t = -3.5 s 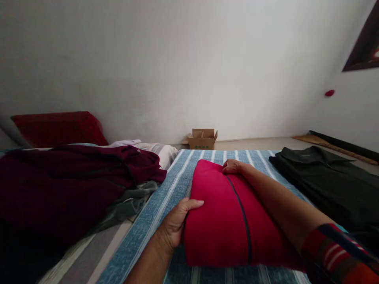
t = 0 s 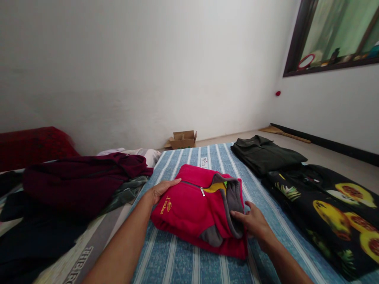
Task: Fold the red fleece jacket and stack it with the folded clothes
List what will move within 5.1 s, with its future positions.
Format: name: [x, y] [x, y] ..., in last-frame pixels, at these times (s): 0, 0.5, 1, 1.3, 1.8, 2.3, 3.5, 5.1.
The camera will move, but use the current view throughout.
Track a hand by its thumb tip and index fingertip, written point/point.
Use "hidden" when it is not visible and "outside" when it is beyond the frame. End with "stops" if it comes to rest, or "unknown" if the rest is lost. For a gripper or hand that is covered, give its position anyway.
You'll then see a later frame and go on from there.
red fleece jacket: [200, 209] [207, 202] [226, 228] [227, 221] stops
left hand: [182, 181]/[184, 190] [179, 192]/[181, 194] [216, 249]/[217, 234] [225, 228]/[219, 206] [223, 233]/[217, 211] [227, 226]/[219, 207] [229, 208]/[222, 194] [232, 215]/[225, 198]
right hand: [234, 209]/[242, 200] [242, 177]/[236, 163] [242, 175]/[239, 171] [221, 247]/[224, 218] [217, 259]/[223, 223] [217, 255]/[224, 221] [218, 255]/[222, 218] unknown

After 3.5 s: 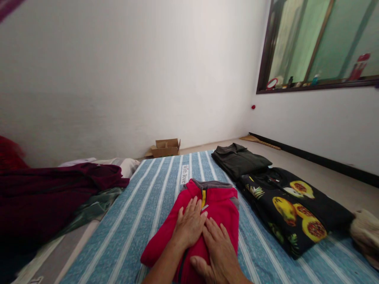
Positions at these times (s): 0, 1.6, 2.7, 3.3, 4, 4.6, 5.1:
red fleece jacket: [207, 221] [207, 221] [207, 221] [207, 221] [207, 221] [207, 221] [199, 234]
left hand: [205, 214]/[200, 201] [207, 220]/[202, 205] [203, 216]/[195, 204] [204, 216]/[194, 203] [202, 213]/[194, 201] [199, 205]/[195, 201] [180, 207]/[175, 216]

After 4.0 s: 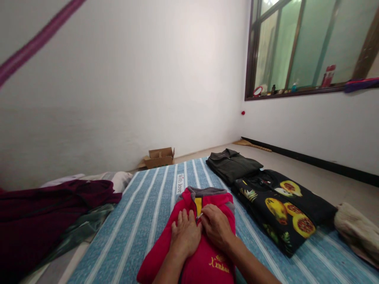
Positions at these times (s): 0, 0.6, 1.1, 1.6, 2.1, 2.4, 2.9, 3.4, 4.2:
left hand: [200, 222]/[191, 211] [196, 214]/[192, 211] [177, 219]/[172, 229] [180, 221]/[174, 232] unknown
right hand: [204, 217]/[200, 219] [233, 244]/[237, 232] [231, 239]/[239, 236] [222, 242]/[227, 236] [223, 240]/[229, 233] [222, 238]/[230, 232] stops

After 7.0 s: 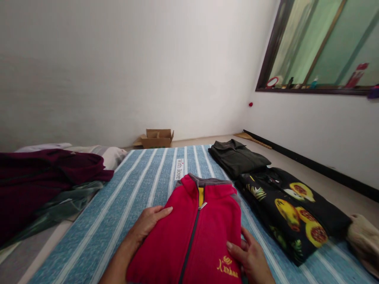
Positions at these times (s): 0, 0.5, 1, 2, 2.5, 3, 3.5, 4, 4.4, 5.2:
red fleece jacket: [194, 233] [293, 211] [352, 196] [341, 190] [330, 193] [248, 199] stops
left hand: [175, 208]/[175, 213] [221, 185]/[215, 187] [279, 198]/[272, 198] [278, 198]/[269, 196] [278, 199]/[267, 197] [279, 209]/[274, 208] [265, 247]/[261, 244] [230, 258]/[230, 258] [228, 262]/[230, 258] unknown
right hand: [228, 241]/[232, 224] [289, 197]/[276, 178] [323, 195]/[308, 184] [315, 185]/[313, 189] [294, 178]/[289, 170] [275, 189]/[272, 179] [275, 191]/[273, 180] [277, 191]/[275, 181] [248, 203]/[244, 195] [200, 217]/[199, 217]

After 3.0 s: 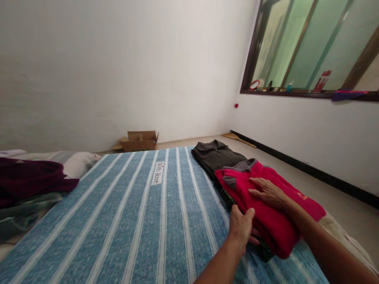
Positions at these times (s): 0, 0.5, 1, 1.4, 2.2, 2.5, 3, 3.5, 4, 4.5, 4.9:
maroon fleece pants: [33, 177] [33, 177] [33, 177] [33, 177] [33, 177] [33, 177] [33, 177] outside outside [28, 233] [129, 235]
left hand: [251, 210]/[247, 209] [236, 250]/[233, 248] [200, 268]/[201, 267] [198, 271]/[201, 267] unknown
right hand: [249, 190]/[248, 179] [249, 191]/[249, 180] [251, 191]/[250, 182] [221, 207]/[219, 199] [173, 226]/[174, 225] [172, 228]/[174, 226] [171, 228]/[173, 226] [171, 227]/[172, 227] [171, 227]/[172, 226] [171, 227]/[172, 226] [175, 219]/[176, 219]

